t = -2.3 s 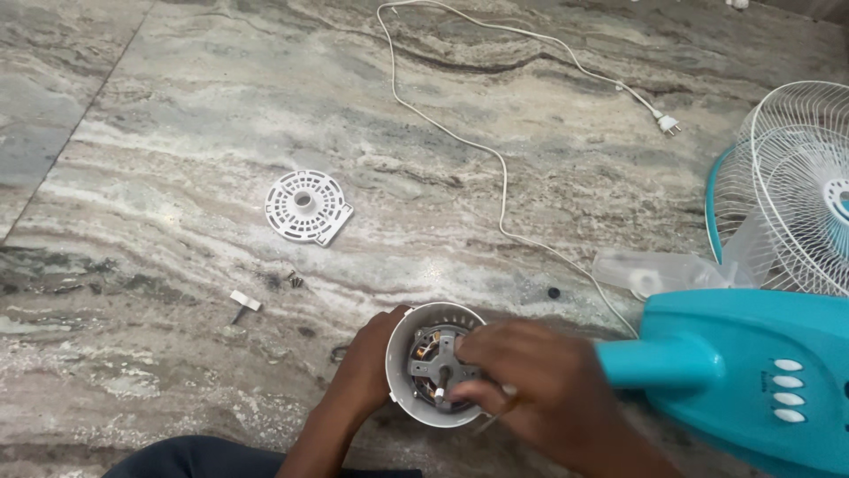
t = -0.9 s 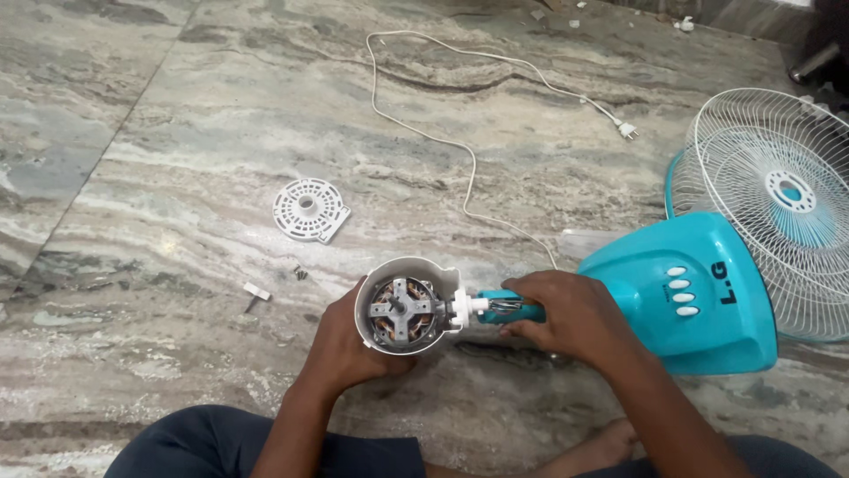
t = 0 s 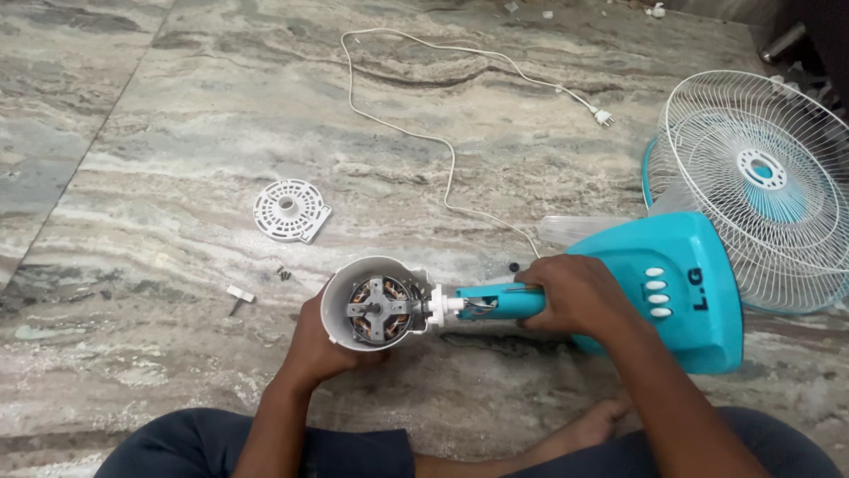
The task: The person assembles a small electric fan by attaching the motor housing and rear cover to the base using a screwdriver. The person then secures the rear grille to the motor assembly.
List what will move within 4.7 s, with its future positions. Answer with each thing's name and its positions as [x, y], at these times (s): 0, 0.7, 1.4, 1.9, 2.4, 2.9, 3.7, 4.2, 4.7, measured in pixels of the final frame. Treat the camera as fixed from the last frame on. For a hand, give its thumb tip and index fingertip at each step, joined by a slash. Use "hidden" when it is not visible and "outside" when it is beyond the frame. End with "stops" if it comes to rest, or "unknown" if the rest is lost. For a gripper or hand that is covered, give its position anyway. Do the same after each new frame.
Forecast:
teal table fan body with white motor housing: [597, 285] [607, 291] [599, 285] [592, 289] [592, 295] [593, 299] [597, 309] [595, 310] [618, 332]
small orange-handled screwdriver: hidden [516, 304] [524, 290] [512, 299] [501, 309] hidden hidden [491, 314] [489, 324]
left hand: [389, 350]/[373, 278] [374, 333]/[350, 249] [404, 364]/[388, 285] [395, 361]/[380, 289] [387, 360]/[369, 285] [391, 359]/[378, 279] [385, 375]/[358, 265] [385, 367]/[377, 283] [407, 389]/[398, 302]
right hand: [529, 326]/[518, 287] [522, 318]/[517, 280] [540, 327]/[520, 278] [521, 324]/[512, 282] [497, 324]/[505, 301] [493, 334]/[493, 281] [470, 335]/[478, 264] [475, 336]/[482, 300] [500, 352]/[502, 320]

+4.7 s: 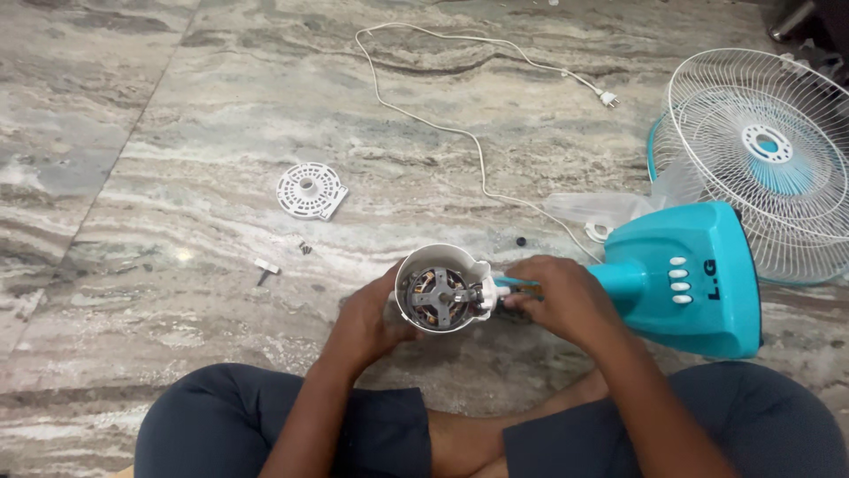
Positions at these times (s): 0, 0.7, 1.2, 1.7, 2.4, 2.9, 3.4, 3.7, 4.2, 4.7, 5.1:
round white slotted motor cover: [309, 191] [309, 191] [309, 191] [309, 191] [309, 191] [309, 191] [309, 191] [312, 185] [321, 202] [380, 219] [464, 288]
small orange-handled screwdriver: [494, 278] [488, 291] [492, 296] [492, 285] [541, 261] [519, 253] [522, 247] [519, 242] [514, 243] [539, 238] [583, 278]
left hand: [419, 339]/[409, 260] [440, 337]/[417, 256] [443, 342]/[418, 253] [444, 337]/[429, 263] [442, 339]/[424, 262] [412, 331]/[403, 254] [365, 258]/[355, 222] [310, 212]/[305, 172] [315, 201]/[308, 187] [377, 227]/[356, 202] [459, 305]/[447, 269]
right hand: [505, 303]/[507, 275] [469, 291]/[456, 283] [464, 292]/[459, 282] [457, 300]/[454, 271] [520, 298]/[530, 261] [502, 267]/[509, 248] [499, 250]/[503, 238] [497, 240]/[502, 230] [493, 239]/[497, 230] [502, 236]/[505, 228] [535, 272]/[527, 261]

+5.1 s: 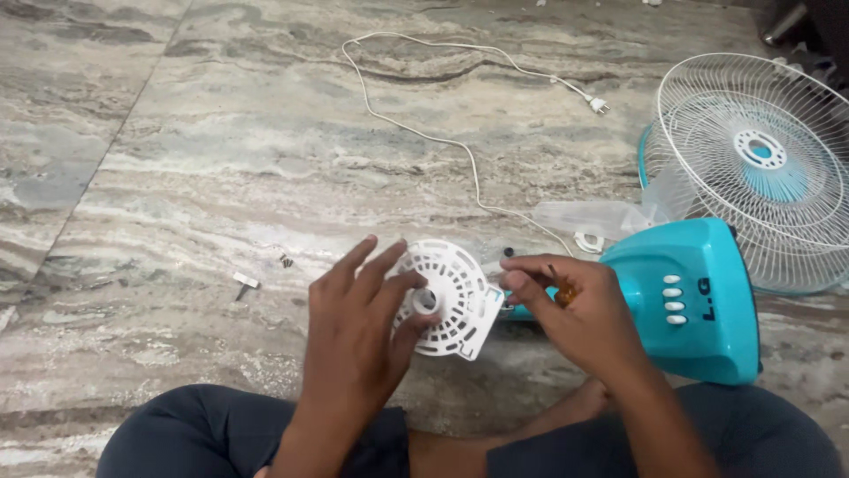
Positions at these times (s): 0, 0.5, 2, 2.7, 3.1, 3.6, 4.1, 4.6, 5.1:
small orange-handled screwdriver: [561, 287] [544, 293] [516, 280] [516, 287] [513, 285] [525, 276] [524, 271] [492, 303] [483, 310]
left hand: [430, 318]/[417, 281] [449, 327]/[436, 291] [391, 306]/[393, 262] [424, 354]/[404, 267] [430, 364]/[414, 275] [414, 323]/[411, 274] [404, 303]/[406, 266] [405, 301]/[403, 264] [410, 307]/[420, 280]
right hand: [512, 281]/[505, 270] [485, 293]/[483, 264] [468, 273]/[468, 266] [472, 277]/[476, 270] [472, 277]/[475, 270] [475, 266]/[485, 262] [486, 263]/[480, 267] [464, 376]/[455, 272] [463, 361]/[445, 284]

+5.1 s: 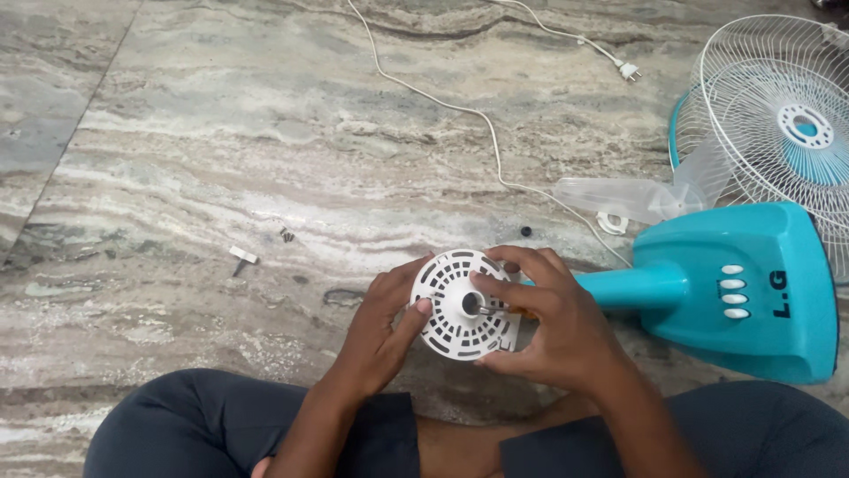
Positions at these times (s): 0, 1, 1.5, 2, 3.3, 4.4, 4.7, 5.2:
teal table fan body with white motor housing: [647, 287] [646, 287] [647, 286] [647, 288] [647, 284] [638, 277] stops
small orange-handled screwdriver: [511, 309] [508, 308] [512, 311] [510, 313] [512, 311] [517, 302] [512, 300] [532, 295]
left hand: [427, 303]/[438, 271] [420, 292]/[435, 265] [420, 303]/[431, 267] [423, 338]/[424, 259] [418, 312]/[423, 259] [413, 293]/[417, 243] stops
right hand: [485, 364]/[469, 279] [484, 359]/[463, 275] [486, 362]/[465, 280] [489, 362]/[464, 286] [491, 358]/[463, 282] [479, 356]/[480, 240] [473, 365]/[489, 221] [501, 344]/[499, 242]

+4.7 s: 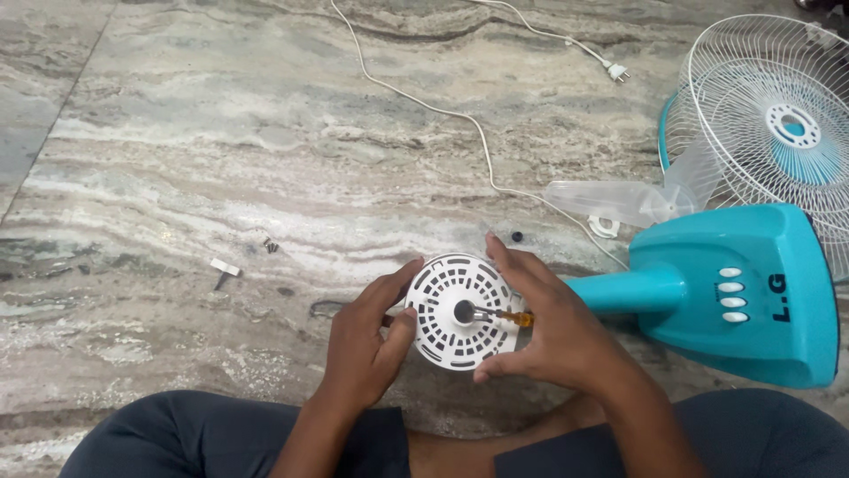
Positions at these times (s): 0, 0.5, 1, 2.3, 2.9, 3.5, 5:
teal table fan body with white motor housing: [647, 289] [646, 288] [652, 288] [652, 293] [653, 293] [655, 297] [666, 312]
small orange-handled screwdriver: [515, 317] [535, 310] [542, 311] [535, 312] [531, 312] [527, 303] [514, 312]
right hand: [474, 387]/[488, 233] [503, 363]/[499, 254] [510, 357]/[497, 270] [503, 365]/[484, 280] [499, 372]/[482, 282] [498, 375]/[478, 274] [492, 382]/[469, 260]

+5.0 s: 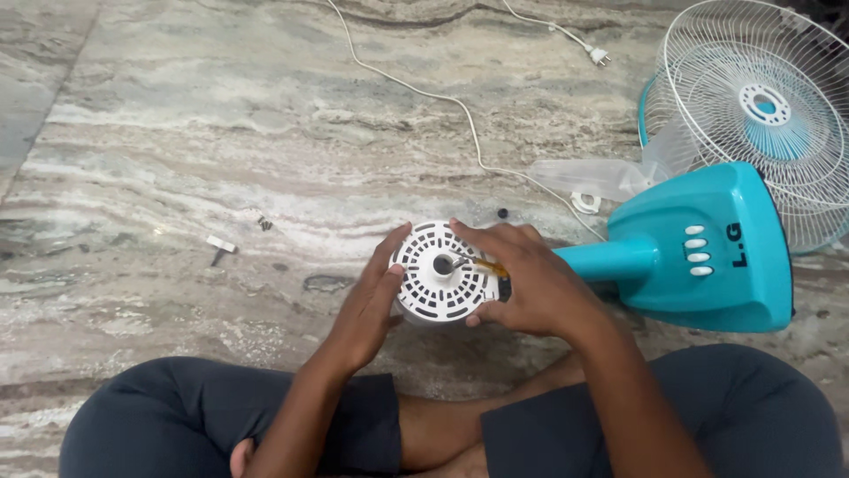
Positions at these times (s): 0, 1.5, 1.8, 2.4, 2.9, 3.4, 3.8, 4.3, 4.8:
teal table fan body with white motor housing: [621, 259] [559, 234] [571, 224] [573, 219] [573, 226] [578, 214] [576, 215] [574, 215] [572, 210]
round white slotted motor cover: [443, 271] [378, 236] [380, 235] [383, 227] [386, 238] [384, 231] stops
small orange-handled screwdriver: [490, 267] [430, 217] [432, 215] [434, 213] [436, 219] [481, 179] [460, 205] [454, 199] [453, 206]
left hand: [398, 266]/[407, 226] [328, 233]/[338, 196] [333, 229]/[343, 193] [347, 239]/[345, 207] [367, 259]/[349, 207] [386, 273]/[341, 188] [403, 289]/[347, 184] [400, 287]/[352, 186] [404, 288]/[355, 186]
right hand: [471, 331]/[448, 221] [418, 282]/[398, 198] [424, 284]/[414, 216] [412, 281]/[413, 200] [415, 285]/[405, 194] [447, 230]/[438, 171] [442, 272]/[419, 196] [437, 269]/[425, 215] [409, 241]/[397, 207]

